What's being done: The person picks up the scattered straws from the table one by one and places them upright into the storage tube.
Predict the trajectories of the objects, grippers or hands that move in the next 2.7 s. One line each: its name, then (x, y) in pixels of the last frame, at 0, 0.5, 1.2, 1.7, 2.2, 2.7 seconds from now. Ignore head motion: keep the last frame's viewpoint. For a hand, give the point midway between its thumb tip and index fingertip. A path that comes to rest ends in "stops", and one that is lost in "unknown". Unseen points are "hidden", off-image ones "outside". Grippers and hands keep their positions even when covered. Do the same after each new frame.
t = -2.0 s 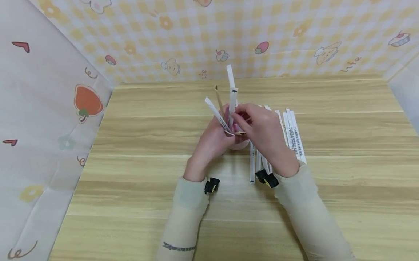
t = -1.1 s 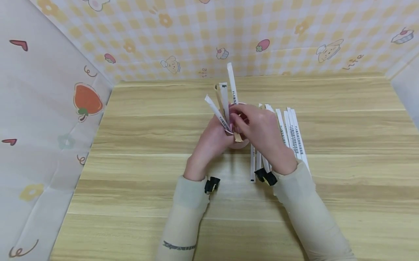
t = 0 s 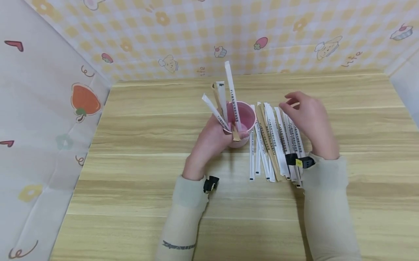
white paper-wrapped straw: (298, 141) (298, 141) (299, 140) (300, 138) (305, 106) (306, 86)
right hand: (282, 98) (294, 119) (293, 129) (298, 124) (312, 91) (311, 82)

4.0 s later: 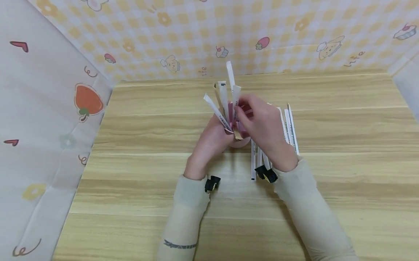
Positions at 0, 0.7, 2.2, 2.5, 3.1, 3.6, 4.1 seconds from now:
white paper-wrapped straw: (235, 108) (229, 110) (231, 131) stops
white paper-wrapped straw: (294, 136) (294, 136) (294, 136) (297, 139) (303, 124) (305, 80) (298, 80)
right hand: (235, 104) (229, 106) (291, 124) (293, 126) (302, 112) (308, 81) (296, 84)

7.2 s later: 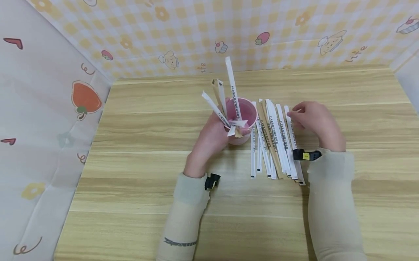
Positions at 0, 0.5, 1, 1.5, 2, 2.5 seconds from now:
white paper-wrapped straw: (294, 143) (294, 143) (294, 143) (299, 134) (301, 113) (310, 88)
right hand: (289, 113) (289, 126) (289, 128) (296, 117) (305, 97) (313, 80)

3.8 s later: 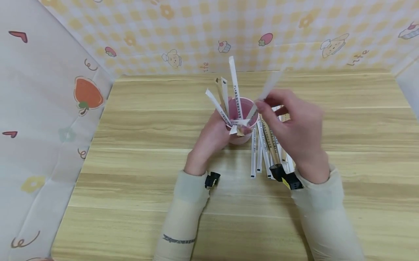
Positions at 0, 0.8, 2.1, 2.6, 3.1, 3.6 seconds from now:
white paper-wrapped straw: (260, 101) (239, 112) stops
brown paper-wrapped straw: hidden hidden (283, 129) (285, 130) (291, 117) (303, 81)
right hand: (259, 101) (242, 122) (284, 123) (284, 125) (290, 113) (301, 86)

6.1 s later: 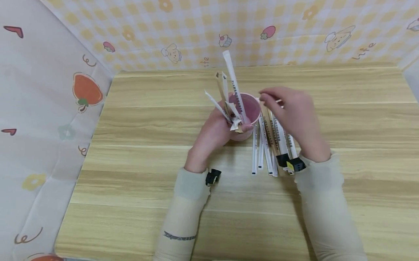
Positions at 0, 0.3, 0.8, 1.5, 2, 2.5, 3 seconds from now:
white paper-wrapped straw: hidden (290, 138) (290, 138) (290, 135) (295, 129) (300, 99) (324, 64)
left hand: (234, 106) (232, 105) (234, 105) (235, 105) (233, 105) (245, 111) (245, 112)
right hand: (260, 94) (278, 89) (284, 115) (283, 124) (289, 117) (297, 85) (315, 65)

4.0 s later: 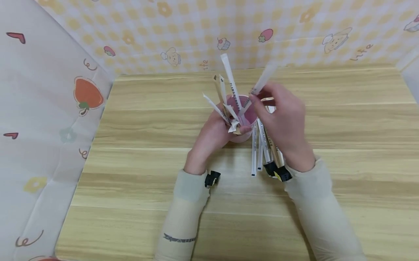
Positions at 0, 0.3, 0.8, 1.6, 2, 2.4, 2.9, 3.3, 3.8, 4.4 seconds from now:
white paper-wrapped straw: (255, 93) (245, 101) (243, 100) (241, 116) stops
white paper-wrapped straw: hidden hidden hidden hidden (277, 133) (277, 133) (277, 133) (277, 133) (281, 132) (290, 112)
right hand: (251, 92) (242, 100) (239, 102) (252, 102) (277, 94) (278, 110) (274, 121) (273, 124) (278, 123) (288, 102)

